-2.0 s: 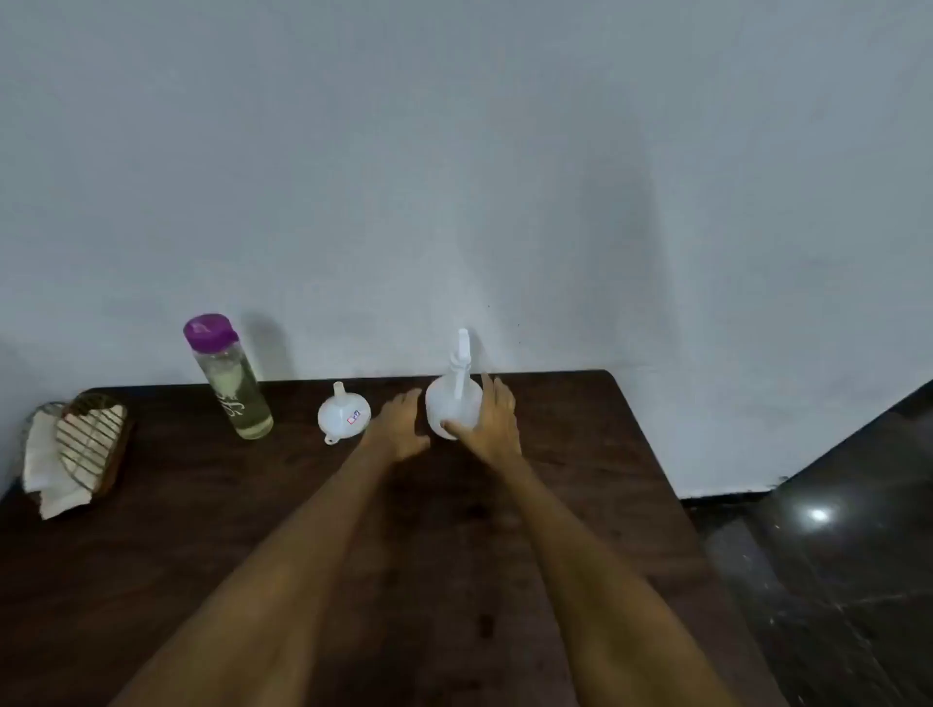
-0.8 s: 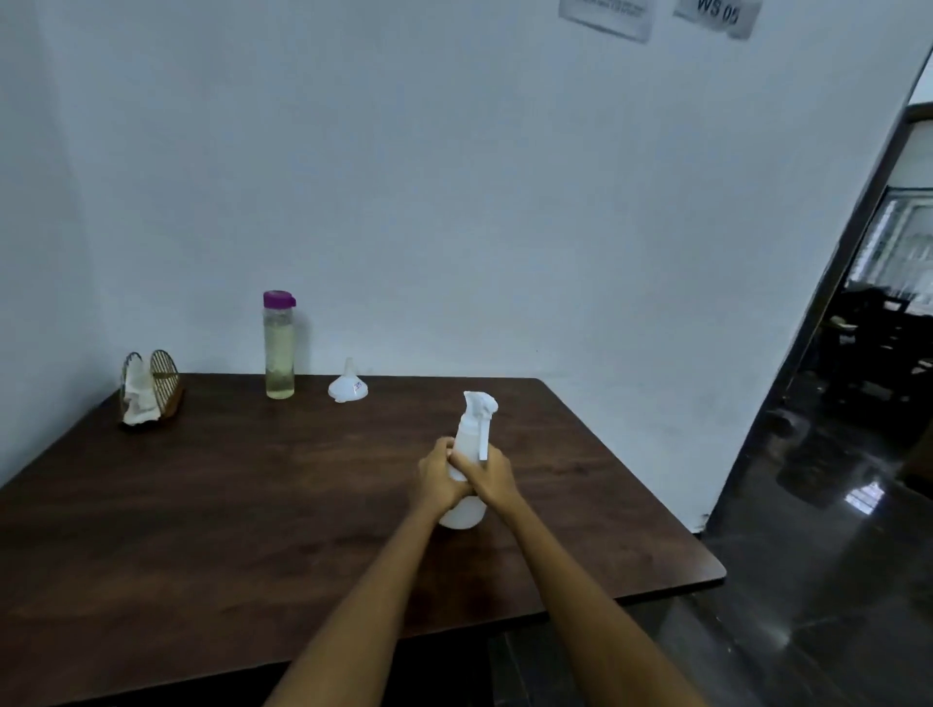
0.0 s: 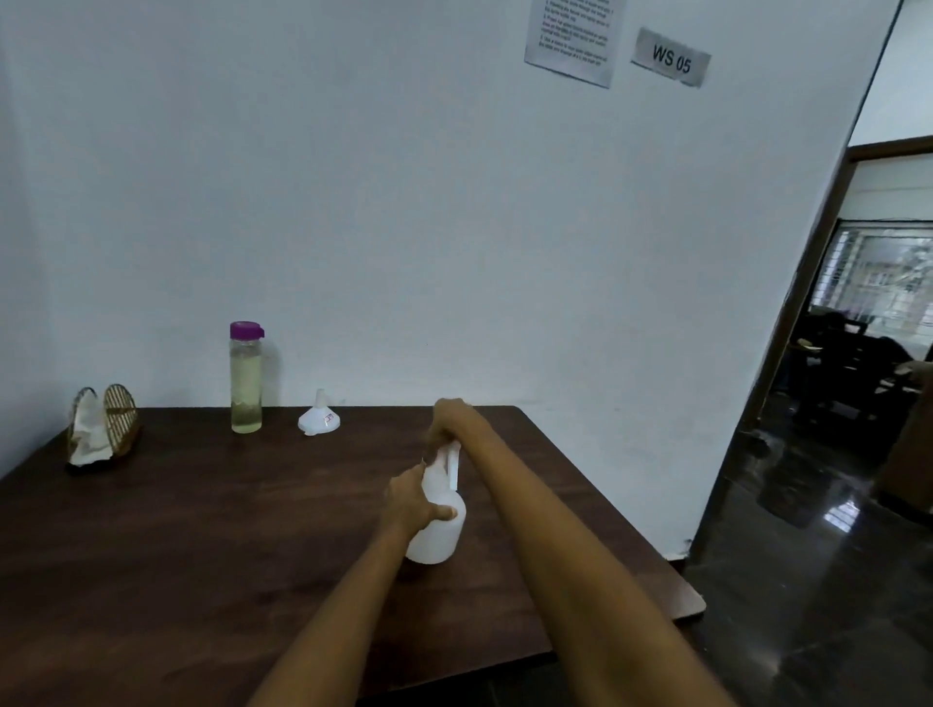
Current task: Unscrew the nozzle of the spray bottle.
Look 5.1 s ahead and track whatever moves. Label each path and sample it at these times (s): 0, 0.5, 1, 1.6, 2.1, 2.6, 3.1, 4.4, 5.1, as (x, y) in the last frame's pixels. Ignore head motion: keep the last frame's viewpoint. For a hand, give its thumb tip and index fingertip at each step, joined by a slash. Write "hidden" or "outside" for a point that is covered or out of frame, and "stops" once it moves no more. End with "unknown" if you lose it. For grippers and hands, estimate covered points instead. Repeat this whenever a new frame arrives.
white spray nozzle with tube: (452, 459) (459, 455) (462, 405) (439, 409) (449, 431) (445, 413) (484, 338) (478, 334) (528, 385)
left hand: (455, 505)/(426, 468) (454, 489)/(428, 465) (456, 491)/(427, 464) (453, 492)/(427, 467) (453, 494)/(427, 472) (452, 493)/(427, 468) (450, 495)/(421, 472) (451, 487)/(420, 466) (451, 485)/(418, 467)
right hand: (423, 459)/(439, 439) (432, 457)/(439, 447) (428, 450)/(439, 459) (429, 435)/(447, 426) (457, 411)/(450, 426) (464, 425)/(454, 422) (474, 359)/(483, 354) (475, 358)/(476, 346) (509, 397)/(510, 385)

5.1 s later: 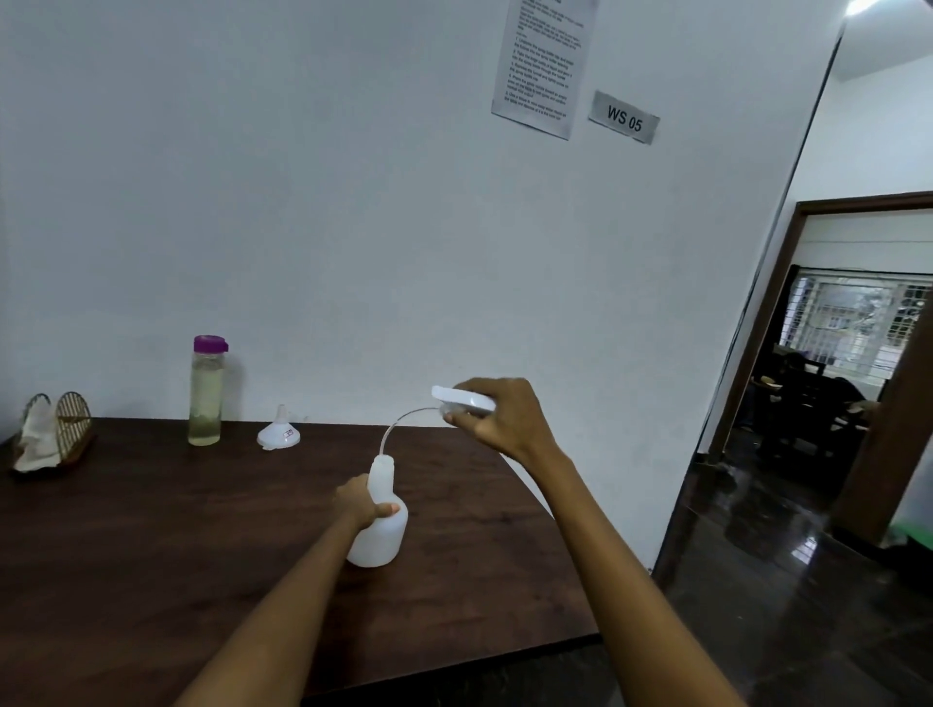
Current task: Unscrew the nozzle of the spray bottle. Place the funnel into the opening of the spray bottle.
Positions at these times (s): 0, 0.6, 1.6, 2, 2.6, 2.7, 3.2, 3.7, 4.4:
white spray bottle body: (378, 528) (377, 529) (379, 527) (390, 524) (405, 519) (405, 516) stops
white spray nozzle with tube: (461, 402) (491, 394) (533, 403) (521, 524) (501, 555) stops
left hand: (397, 500)/(368, 483) (396, 501)/(368, 481) (397, 500)/(369, 484) (408, 497)/(382, 481) (424, 508)/(390, 483) (420, 513)/(378, 487) (236, 549)/(219, 524) (173, 526)/(154, 494) (171, 479)/(174, 470)
right hand: (445, 413)/(447, 402) (471, 402)/(474, 388) (517, 403)/(520, 402) (514, 522)/(516, 523) (509, 506)/(530, 507) (504, 488)/(521, 486) (375, 435)/(382, 432) (277, 447)/(305, 433) (256, 440)/(301, 409)

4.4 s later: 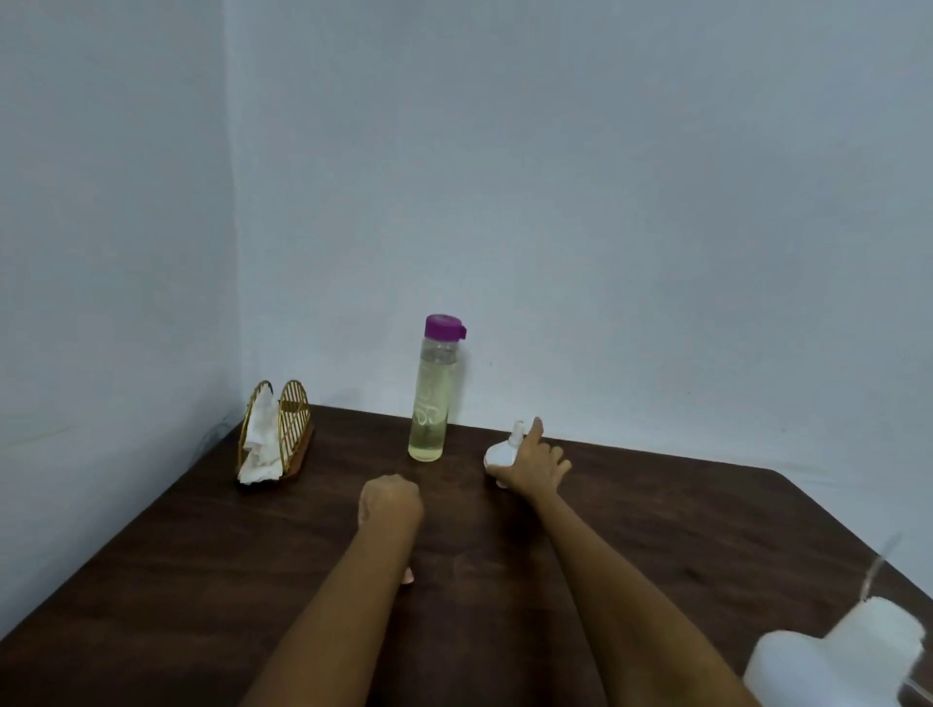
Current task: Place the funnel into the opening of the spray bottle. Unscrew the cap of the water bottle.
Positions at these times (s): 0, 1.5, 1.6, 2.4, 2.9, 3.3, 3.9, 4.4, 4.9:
white funnel: (503, 453) outside outside outside (924, 574) outside stops
clear water bottle: (433, 399) (433, 399) (433, 399) (433, 399) (433, 399) (433, 399) (433, 399) (433, 399) (429, 426)
purple bottle cap: (445, 328) (445, 328) (445, 328) (445, 328) (445, 328) (445, 328) (445, 328) (445, 328) (464, 341)
left hand: (401, 518)/(399, 498) outside/(932, 510) outside (893, 524)/(886, 511) (891, 551)/(836, 524) (849, 541)/(875, 564) (367, 605)/(358, 557) (302, 563)/(279, 495) (304, 549)/(293, 489)
right hand: (489, 463)/(543, 421) outside outside outside outside outside (499, 495)/(498, 502) (418, 399)/(470, 375) (410, 392)/(437, 392)

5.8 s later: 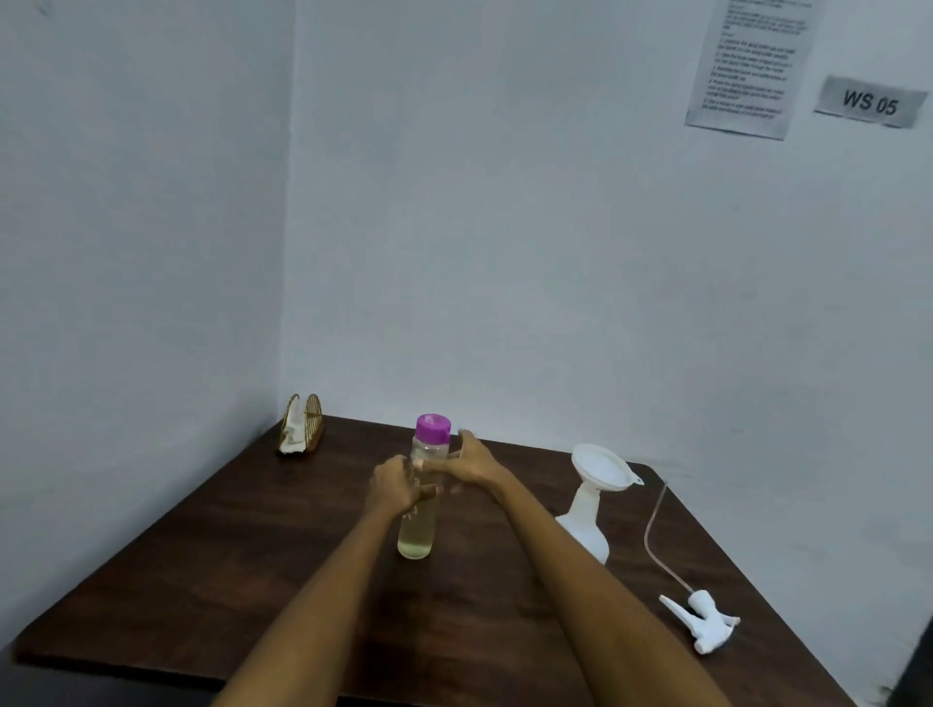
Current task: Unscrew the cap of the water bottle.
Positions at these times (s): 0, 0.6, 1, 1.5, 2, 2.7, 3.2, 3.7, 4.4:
left hand: (438, 490)/(415, 474) (445, 462)/(424, 450) (444, 466)/(423, 455) (447, 464)/(426, 458) stops
right hand: (417, 465)/(452, 434) (413, 431)/(445, 426) (415, 432)/(440, 431) (419, 434)/(441, 428) (421, 435)/(445, 427) (419, 433)/(440, 428) (417, 405)/(436, 429) (418, 410)/(441, 426) (414, 420)/(455, 423)

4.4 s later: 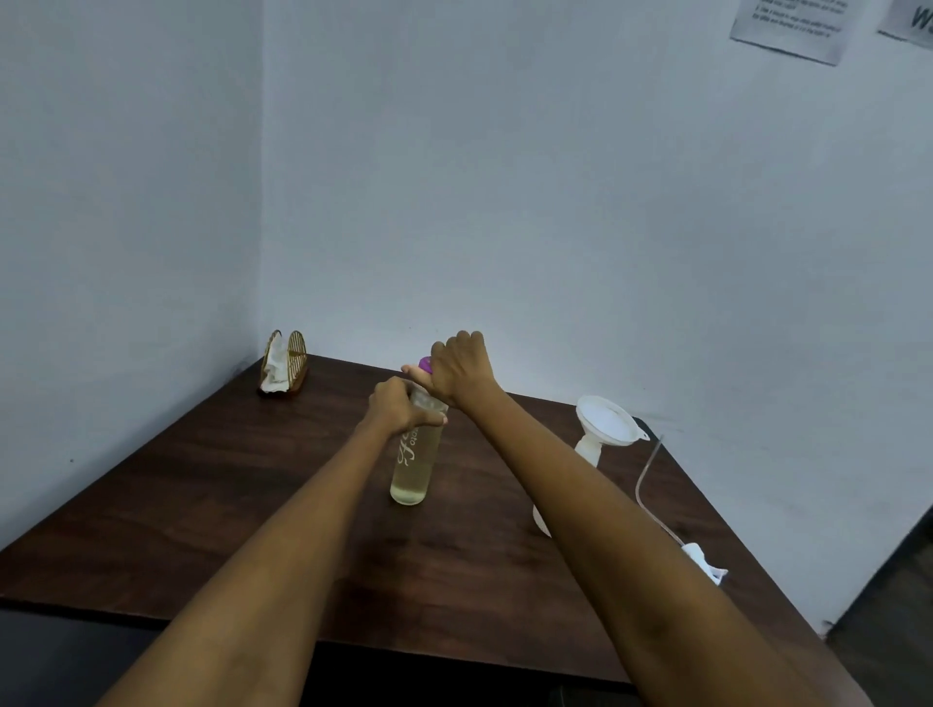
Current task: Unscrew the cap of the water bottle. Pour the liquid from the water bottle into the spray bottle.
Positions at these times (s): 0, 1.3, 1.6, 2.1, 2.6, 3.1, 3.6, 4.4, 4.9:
clear water bottle: (417, 449) (417, 446) (416, 447) (417, 447) (417, 438) (419, 434) (419, 434) (418, 434) (448, 463)
purple bottle cap: (427, 364) (432, 375) (432, 372) (427, 368) (482, 360) (422, 528) (315, 498) (295, 498) (295, 498)
left hand: (445, 416)/(420, 399) (442, 422)/(423, 402) (442, 423)/(423, 402) (443, 421)/(424, 401) (443, 425)/(416, 411) (345, 517)/(331, 501) (252, 504)/(250, 495) (337, 470)/(312, 449) (341, 476)/(322, 457)
right hand: (408, 363)/(451, 368) (410, 372)/(441, 372) (407, 373)/(437, 367) (445, 372)/(415, 375) (477, 381)/(477, 346) (408, 547)/(416, 529) (295, 518)/(327, 477) (391, 431)/(431, 405) (424, 454)/(441, 436)

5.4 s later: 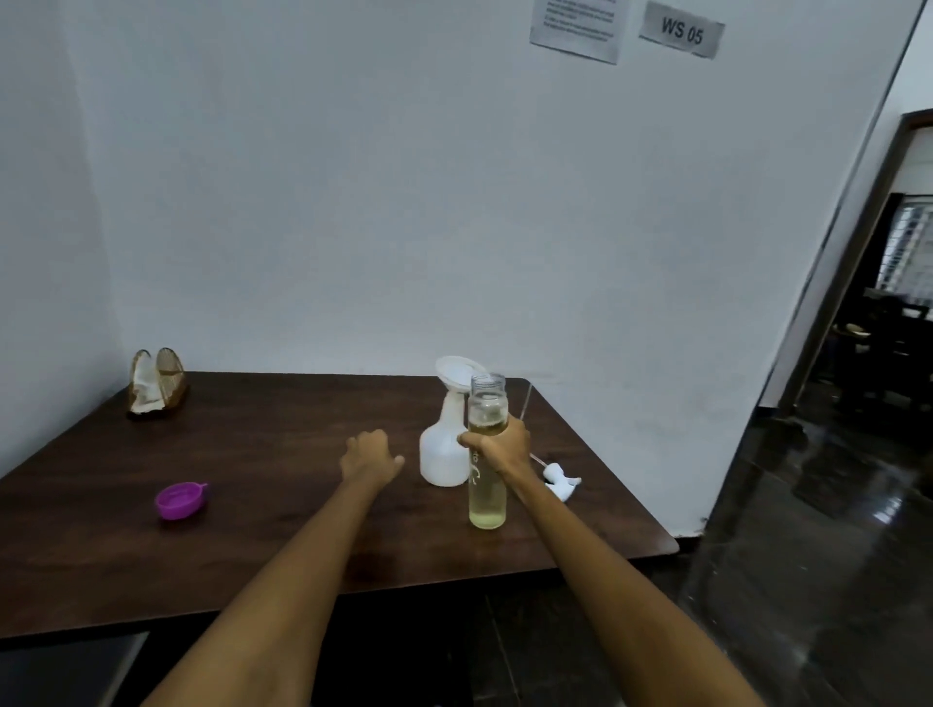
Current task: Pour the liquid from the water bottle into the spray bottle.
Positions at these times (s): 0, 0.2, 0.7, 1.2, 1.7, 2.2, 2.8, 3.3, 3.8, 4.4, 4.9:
white spray bottle body: (445, 450) (445, 450) (450, 452) (376, 468) stops
white funnel: (459, 373) (459, 373) (457, 375) (378, 385) stops
clear water bottle: (488, 453) (516, 440) (519, 436) (462, 429) (449, 419) (433, 417) (443, 403) (453, 397) (455, 393) (457, 383) (464, 379)
left hand: (399, 455)/(380, 447) (444, 436)/(419, 413) (466, 417)/(442, 401) (381, 442)/(391, 429) (341, 416)/(341, 447) (405, 399)/(392, 421) (348, 388)/(350, 388) (349, 384)/(352, 382) (341, 390)/(348, 384) (333, 392)/(341, 384) (333, 392)/(343, 383)
right hand: (459, 439)/(472, 425) (490, 427)/(502, 418) (496, 422)/(508, 413) (440, 413)/(451, 403) (426, 404)/(437, 393) (398, 398)/(418, 390) (409, 396)/(426, 377) (423, 399)/(438, 376) (426, 401)/(436, 376) (431, 397)/(438, 374) (441, 396)/(443, 371)

